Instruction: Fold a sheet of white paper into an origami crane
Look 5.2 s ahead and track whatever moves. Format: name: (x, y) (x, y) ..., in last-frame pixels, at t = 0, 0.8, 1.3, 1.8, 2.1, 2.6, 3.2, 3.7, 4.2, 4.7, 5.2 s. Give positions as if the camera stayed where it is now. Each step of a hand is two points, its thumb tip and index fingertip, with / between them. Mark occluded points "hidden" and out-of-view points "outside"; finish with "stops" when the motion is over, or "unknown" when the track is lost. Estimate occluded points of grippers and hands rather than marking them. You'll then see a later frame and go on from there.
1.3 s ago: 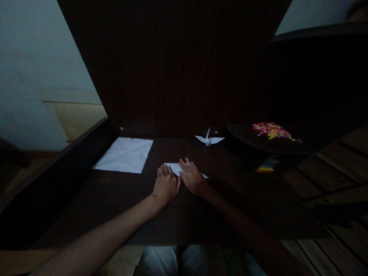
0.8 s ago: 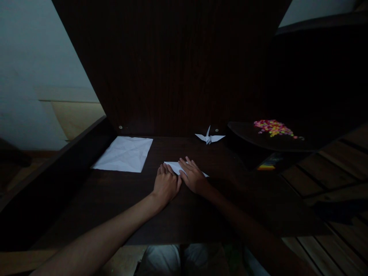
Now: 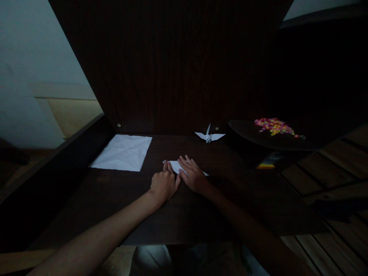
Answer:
diamond-shaped folded white paper: (183, 169) (184, 169) (183, 169) (182, 169) (181, 170) (182, 168) (179, 165) (176, 166) (175, 170) (175, 173) (167, 159)
left hand: (178, 175)/(169, 163) (167, 162)/(160, 154) (169, 165)/(174, 160) (167, 166)/(173, 165) (167, 167)/(173, 166) (171, 165)/(171, 162) (167, 154)/(161, 143) (168, 150)/(169, 153) (174, 157)/(173, 159) (178, 163)/(175, 161) (168, 151)/(166, 152)
right hand: (180, 171)/(177, 161) (180, 171)/(176, 161) (184, 170)/(182, 157) (180, 172)/(177, 162) (180, 173)/(174, 165) (186, 164)/(185, 157) (186, 163)/(186, 161) (183, 164)/(184, 163) (180, 167)/(183, 170) (183, 165)/(187, 174) (182, 166)/(180, 172)

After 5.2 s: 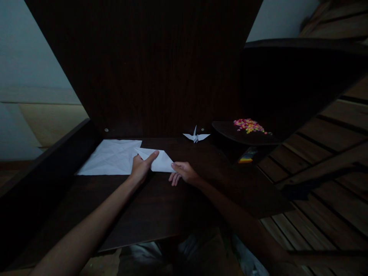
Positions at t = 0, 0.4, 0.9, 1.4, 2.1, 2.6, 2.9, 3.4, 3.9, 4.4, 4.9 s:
diamond-shaped folded white paper: (158, 160) (160, 155) (156, 154) (163, 162) (167, 185) (164, 186) (161, 185) (153, 182) (154, 180) stops
left hand: (159, 152)/(156, 154) (167, 160)/(166, 160) (162, 156)/(160, 158) (168, 167)/(167, 165) (166, 195)/(168, 191) (163, 195)/(164, 190) (159, 194)/(161, 189) (150, 188)/(152, 184) (151, 188)/(152, 185) (153, 187)/(154, 184) (154, 187)/(155, 184)
right hand: (172, 165)/(171, 171) (175, 159)/(173, 171) (168, 170)/(172, 177) (173, 162)/(174, 169) (183, 153)/(182, 164) (183, 160)/(184, 159) (182, 161)/(182, 159) (182, 164)/(181, 163) (182, 161)/(184, 161) (179, 160)/(180, 163) (178, 161)/(179, 164)

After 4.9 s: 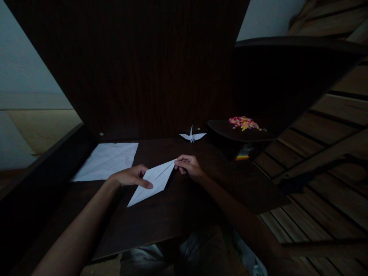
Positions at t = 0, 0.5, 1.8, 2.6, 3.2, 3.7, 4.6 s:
diamond-shaped folded white paper: (153, 181) (154, 181) (158, 176) (160, 183) (160, 188) (159, 190) (158, 192)
left hand: (151, 190)/(152, 187) (152, 189)/(154, 186) (157, 183)/(157, 182) (169, 166)/(169, 167) (172, 172)/(172, 175) stops
right hand: (175, 162)/(176, 165) (175, 162)/(175, 161) (175, 159)/(177, 158) (174, 161)/(175, 162) (172, 163)/(170, 161) (171, 165)/(170, 165) (169, 167)/(169, 166)

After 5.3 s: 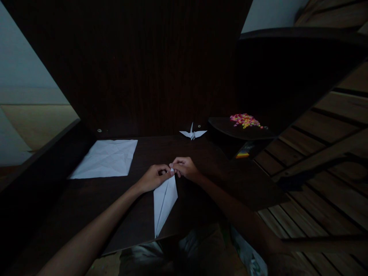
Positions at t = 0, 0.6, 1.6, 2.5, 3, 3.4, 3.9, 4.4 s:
diamond-shaped folded white paper: (165, 198) (164, 183) (170, 165) (167, 166) (171, 164) (166, 164) (169, 173) (168, 174)
left hand: (175, 173)/(173, 179) (166, 162)/(164, 165) (168, 163)/(166, 157) (168, 165)/(160, 155) (164, 162)/(163, 160) (163, 162)/(157, 154) (167, 169)/(169, 161) (163, 169)/(166, 165)
right hand: (170, 165)/(173, 169) (166, 171)/(171, 174) (172, 159)/(175, 161) (170, 163)/(175, 158) (177, 160)/(176, 159) (175, 163)/(173, 164) (169, 171)/(165, 165) (170, 169)/(166, 162)

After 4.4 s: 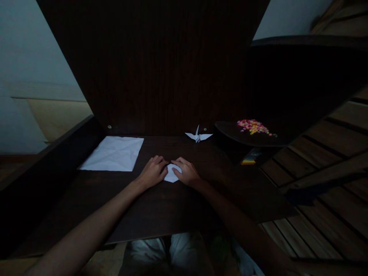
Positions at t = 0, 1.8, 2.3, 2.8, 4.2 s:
diamond-shaped folded white paper: (171, 173) (173, 173) (174, 171) (174, 169) (175, 166)
left hand: (167, 168)/(169, 164) (168, 178)/(170, 176) (169, 178)/(173, 172) unknown
right hand: (173, 169)/(169, 162) (176, 169)/(173, 170) (179, 168)/(174, 169) (176, 177)/(174, 175) (181, 159)/(178, 159)

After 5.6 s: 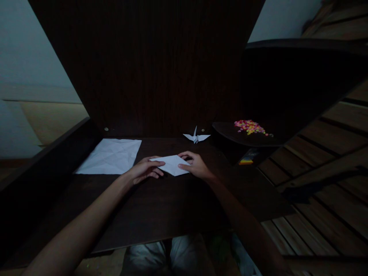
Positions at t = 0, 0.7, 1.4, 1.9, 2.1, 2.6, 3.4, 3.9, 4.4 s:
diamond-shaped folded white paper: (174, 165) (172, 163) (170, 166) (170, 168) (169, 166) (171, 167) (175, 165) (168, 168) (167, 171)
left hand: (165, 164)/(165, 162) (170, 167)/(169, 168) (170, 165)/(170, 166) (172, 167)/(171, 167) (171, 166)/(170, 165) (169, 163)/(168, 163) (166, 157)/(170, 159) (167, 167)/(168, 163) (167, 171)/(168, 162)
right hand: (179, 167)/(178, 158) (179, 159)/(181, 157) (175, 164)/(178, 165) (175, 165)/(179, 170) (174, 165)/(177, 168) (173, 167)/(174, 167) (177, 162)/(179, 155) (174, 162)/(175, 164) (177, 169)/(179, 160)

